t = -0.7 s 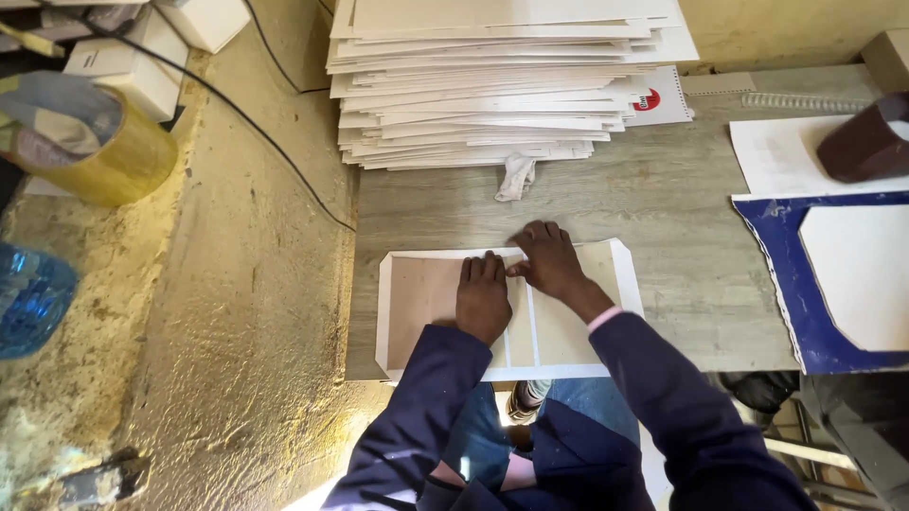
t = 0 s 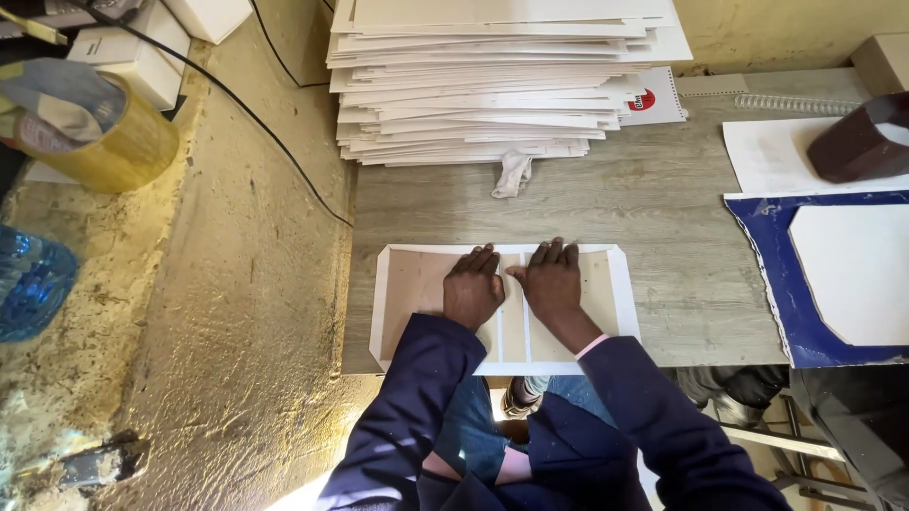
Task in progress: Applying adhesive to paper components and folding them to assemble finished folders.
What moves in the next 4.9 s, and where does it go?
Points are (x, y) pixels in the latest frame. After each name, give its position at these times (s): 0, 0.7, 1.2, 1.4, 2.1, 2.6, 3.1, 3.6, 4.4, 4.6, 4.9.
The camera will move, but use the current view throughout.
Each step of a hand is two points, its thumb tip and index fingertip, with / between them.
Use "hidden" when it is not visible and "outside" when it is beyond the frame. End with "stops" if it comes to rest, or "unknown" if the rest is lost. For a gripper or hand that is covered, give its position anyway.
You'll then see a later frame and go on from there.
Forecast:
white-edged cardboard folder cover: (504, 309) (504, 309) (504, 309) (504, 309) (504, 309) (504, 309) (504, 309) (499, 343) (562, 320) (586, 299) (512, 291)
crumpled white rag: (513, 175) (513, 175) (512, 167) (496, 195) (493, 210) (473, 215) (386, 211) (448, 189) stops
left hand: (492, 275)/(499, 255) (491, 273)/(499, 257) (495, 270)/(498, 243) (494, 271)/(498, 249) (479, 275)/(487, 254) (446, 268)/(443, 245) (452, 284)/(448, 275) (455, 392)/(445, 390) (488, 395)/(475, 361) (460, 352)/(451, 350) (414, 240)/(403, 233)
right hand: (509, 268)/(543, 245) (527, 273)/(563, 241) (504, 202)/(497, 182) (504, 233)/(501, 213) (494, 253)/(492, 244) (471, 263)/(477, 256) (386, 254)/(390, 252) (504, 262)/(506, 259) (566, 232)/(549, 210) (644, 169)/(657, 156) (600, 222)/(607, 211)

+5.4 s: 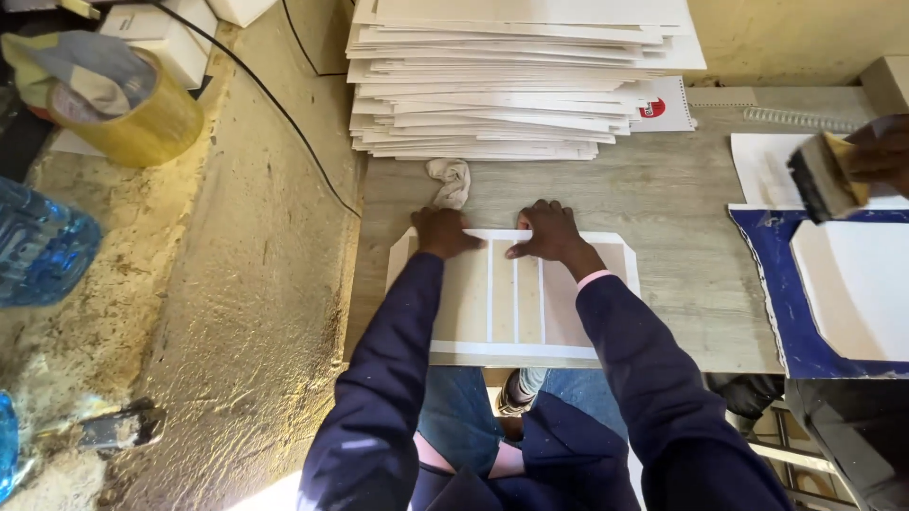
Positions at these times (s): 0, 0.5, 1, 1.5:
left hand: (478, 247)/(468, 233) (512, 260)/(512, 248) stops
right hand: (508, 256)/(523, 235) (523, 258)/(525, 256) (520, 261)/(545, 237) (548, 265)/(586, 237)

